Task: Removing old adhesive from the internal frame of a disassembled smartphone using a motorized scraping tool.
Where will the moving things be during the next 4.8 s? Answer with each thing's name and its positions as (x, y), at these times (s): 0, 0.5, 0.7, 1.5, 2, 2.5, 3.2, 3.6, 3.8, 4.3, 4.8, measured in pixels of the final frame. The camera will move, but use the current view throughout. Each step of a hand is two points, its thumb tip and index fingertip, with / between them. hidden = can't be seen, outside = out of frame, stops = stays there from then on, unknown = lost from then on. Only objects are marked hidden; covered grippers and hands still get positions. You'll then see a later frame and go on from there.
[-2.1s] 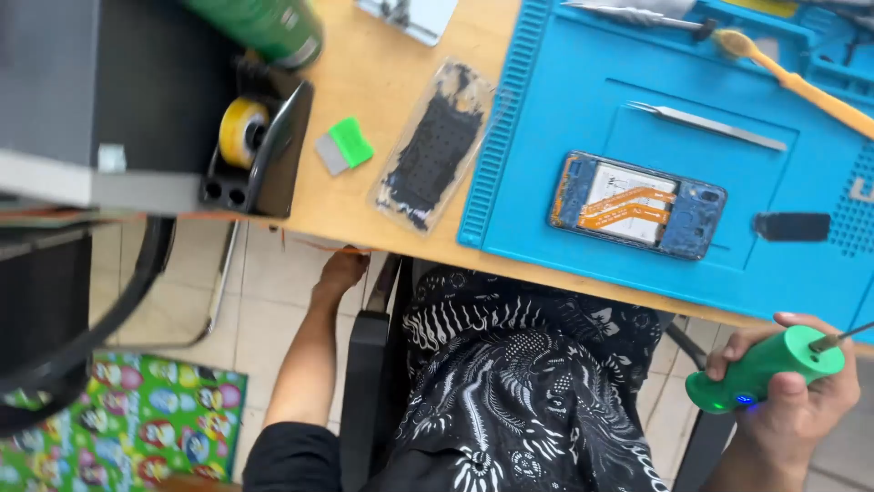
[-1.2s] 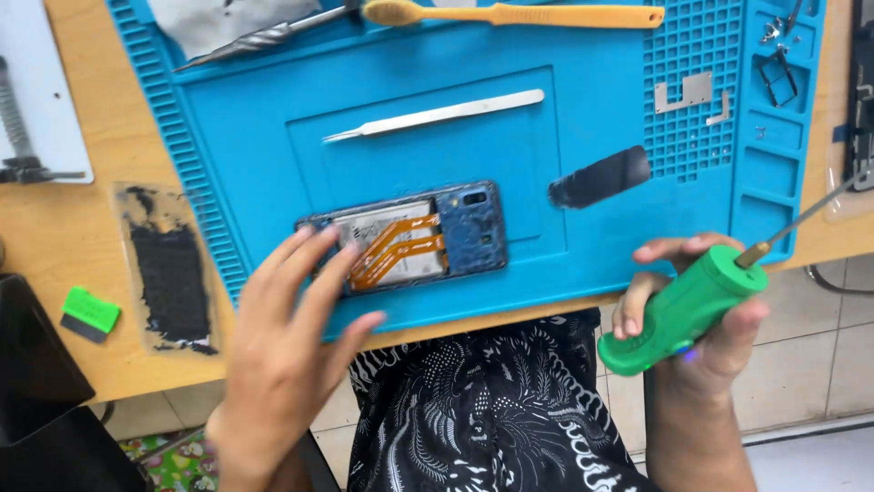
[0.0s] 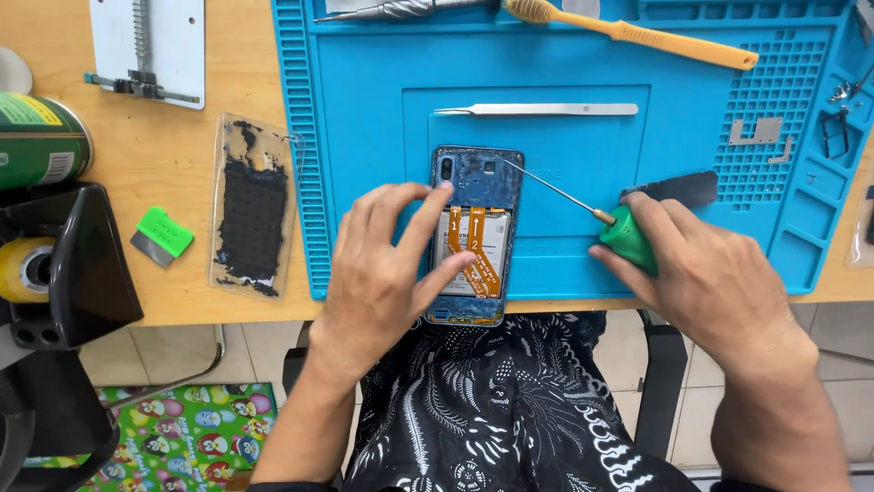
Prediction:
green motorized scraping tool: (628, 236) (628, 233) (622, 230) (628, 216) (631, 188) (629, 190) (620, 186) (612, 187) (601, 187) (592, 186) (615, 212)
right hand: (597, 258)/(632, 202) (596, 249)/(633, 213) (593, 247)/(628, 206) (595, 238)/(636, 194) (599, 217)/(643, 164) (599, 217)/(644, 171) (590, 212)/(638, 171) (582, 212)/(629, 167) (571, 212)/(620, 172) (559, 211)/(608, 168) (584, 236)/(618, 184)

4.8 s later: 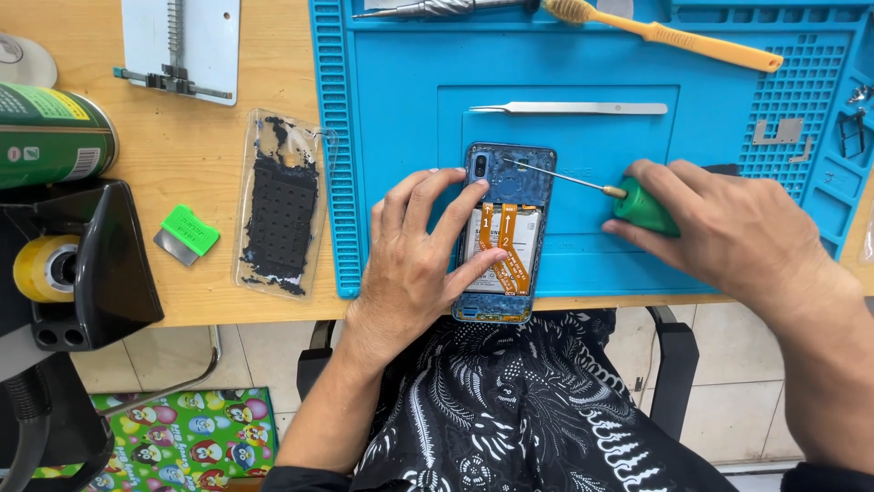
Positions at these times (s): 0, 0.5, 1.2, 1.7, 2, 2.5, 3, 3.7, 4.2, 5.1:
blue phone with orange flex cables: (503, 234) (506, 233) (504, 232) (504, 233) (502, 233) (498, 235) (501, 235) (502, 237) (503, 239) (539, 258)
left hand: (507, 252)/(481, 184) (506, 249)/(481, 185) (507, 251)/(480, 184) (506, 250)/(480, 185) (505, 250)/(478, 183) (507, 253)/(479, 186) (507, 252)/(480, 186) (507, 253)/(484, 189) (508, 253)/(484, 188) (505, 193)/(499, 175)
right hand: (611, 232)/(646, 180) (594, 222)/(640, 185) (598, 226)/(640, 182) (598, 227)/(641, 186) (598, 224)/(640, 186) (601, 229)/(637, 181) (594, 229)/(635, 188) (594, 223)/(632, 181) (593, 226)/(634, 188) (606, 223)/(639, 175)

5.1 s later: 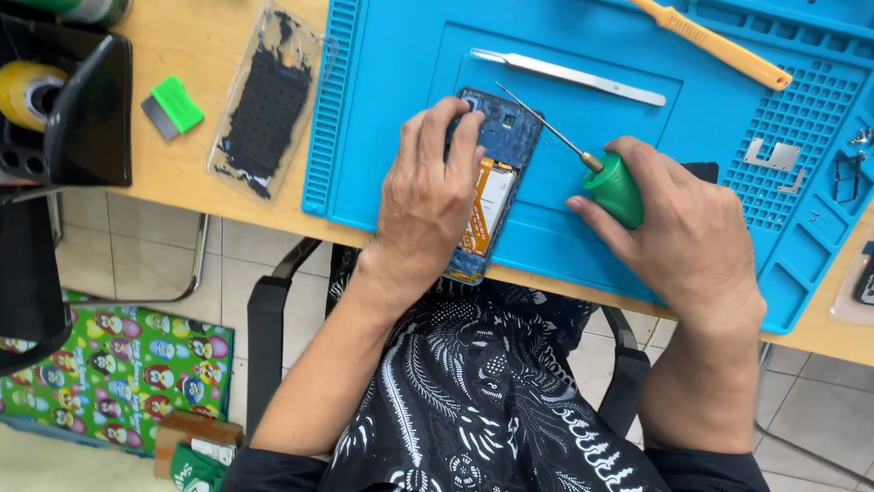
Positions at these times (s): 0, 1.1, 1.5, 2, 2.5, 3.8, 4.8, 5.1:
green motorized scraping tool: (616, 190) (638, 185) (635, 180) (696, 179) (607, 220) (611, 288) (644, 263) (641, 268)
small blue camera lens cover: (468, 105) hidden hidden (453, 128) (542, 210) (587, 261) (663, 226) (652, 237)
left hand: (478, 134)/(476, 113) (468, 121)/(467, 137) (455, 108)/(467, 106) (437, 120)/(439, 125) (523, 199)/(528, 199) (539, 262)/(542, 257) (276, 266)/(277, 280) (294, 237)/(283, 254)
right hand: (574, 200)/(616, 158) (592, 199)/(637, 151) (590, 194)/(637, 146) (627, 191)/(699, 143) (540, 217)/(603, 174) (586, 261)/(656, 231) (662, 229)/(704, 207) (649, 236)/(700, 219)

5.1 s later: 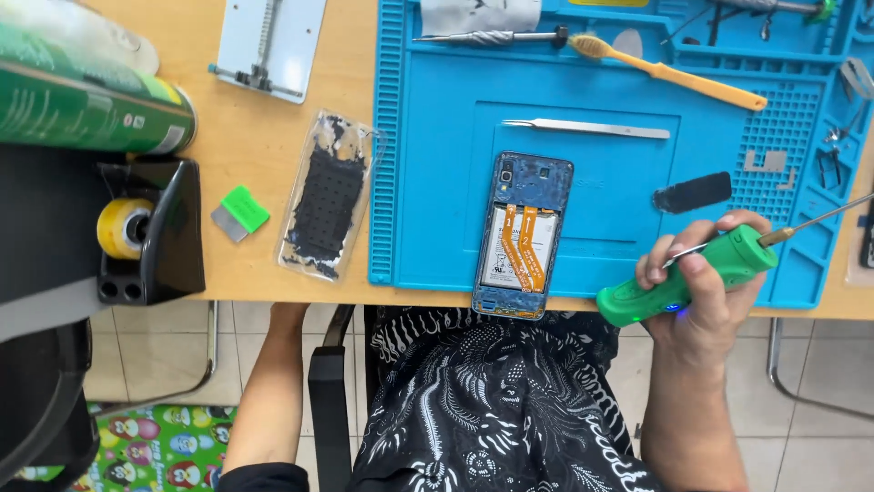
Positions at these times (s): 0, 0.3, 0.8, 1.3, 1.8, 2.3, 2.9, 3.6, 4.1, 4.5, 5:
green motorized scraping tool: (683, 280) (676, 283) (694, 308) (690, 314) (685, 342) (679, 349) (674, 349) (695, 350) (650, 360) stops
small blue camera lens cover: (686, 253) (672, 263) (652, 304) (643, 310) (627, 292) (630, 295) (631, 298) (634, 294) (632, 281) (633, 285) (634, 297)
left hand: (324, 304)/(317, 322) (326, 323)/(318, 344) (637, 306)/(634, 291) (635, 316)/(632, 286) (624, 304)/(633, 275) (624, 302)/(631, 274) (622, 303)/(628, 275) (630, 307)/(629, 283) (628, 304)/(623, 290) (625, 306)/(627, 293) (630, 318)/(623, 310)
right hand: (683, 253)/(722, 232) (671, 266)/(705, 238) (628, 313)/(681, 278) (623, 318)/(669, 284) (644, 359)/(671, 307) (635, 362)/(668, 316) (631, 360)/(666, 317) (647, 363)/(686, 316) (614, 377)/(635, 326) (613, 374)/(638, 324) (608, 383)/(632, 329)

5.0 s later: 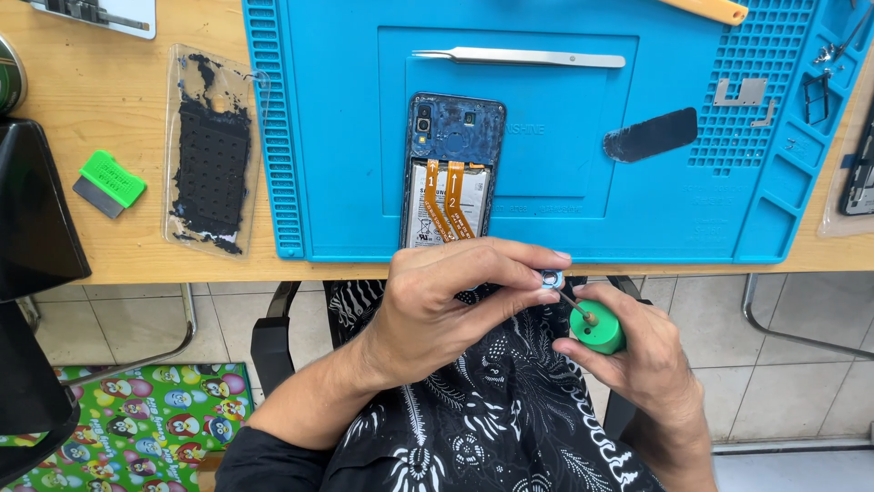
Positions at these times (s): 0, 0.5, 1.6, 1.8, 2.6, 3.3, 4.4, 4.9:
green motorized scraping tool: (598, 328) (613, 315) (602, 299) (604, 294) (598, 292) (601, 296) (544, 363) (518, 323)
small blue camera lens cover: (550, 279) (543, 253) hidden hidden hidden (209, 76) stops
left hand: (550, 302)/(543, 292) (548, 295)/(541, 261) (193, 163)/(200, 154) (129, 132)/(128, 121) (259, 161)/(196, 111) (241, 180)/(223, 155) (410, 338)/(404, 337) (526, 399)/(499, 244)
right hand: (557, 350)/(585, 291) (573, 336)/(603, 280) (570, 314)/(584, 262) (574, 309)/(584, 257) (564, 315)/(575, 258) (570, 316)/(576, 254) (513, 373)/(537, 317) (523, 390)/(505, 267)

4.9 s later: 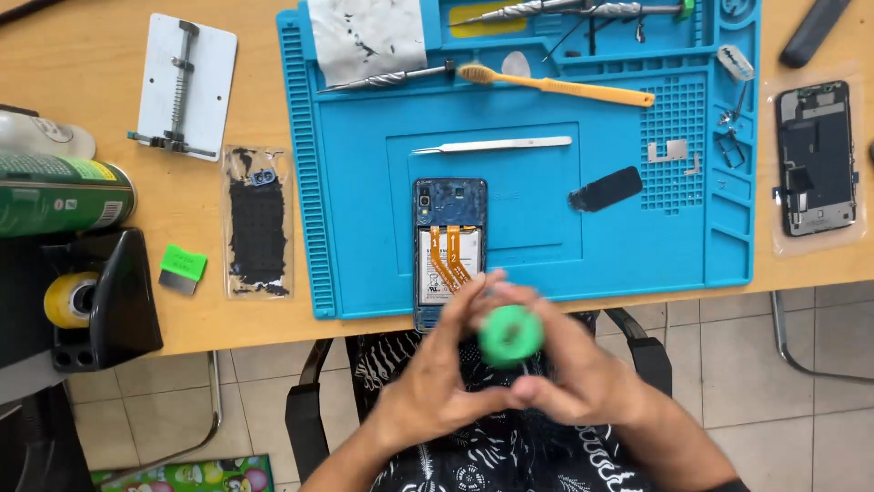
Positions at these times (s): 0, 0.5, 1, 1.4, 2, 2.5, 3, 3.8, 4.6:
green motorized scraping tool: (509, 336) (409, 337) (439, 339) (444, 337) (488, 345) (527, 344) (522, 368) (517, 380) (537, 382)
silver tweezers: (496, 145) (462, 139) (564, 220) (570, 227) (652, 254) (714, 256) hidden hidden hidden
left hand: (525, 401)/(487, 274) (442, 350)/(415, 291) (467, 358)/(445, 293) (468, 356)/(448, 292) (499, 361)/(492, 300) (526, 366)/(528, 302) (536, 396)/(538, 328) (535, 408)/(538, 340) (548, 397)/(576, 343)
right hand: (519, 390)/(495, 293) (468, 141)/(480, 137) (551, 231)/(533, 214) (548, 238)/(534, 221) (608, 278)/(579, 264) (665, 261)/(647, 259) outside (780, 314)/(766, 292) (669, 334)/(648, 308)

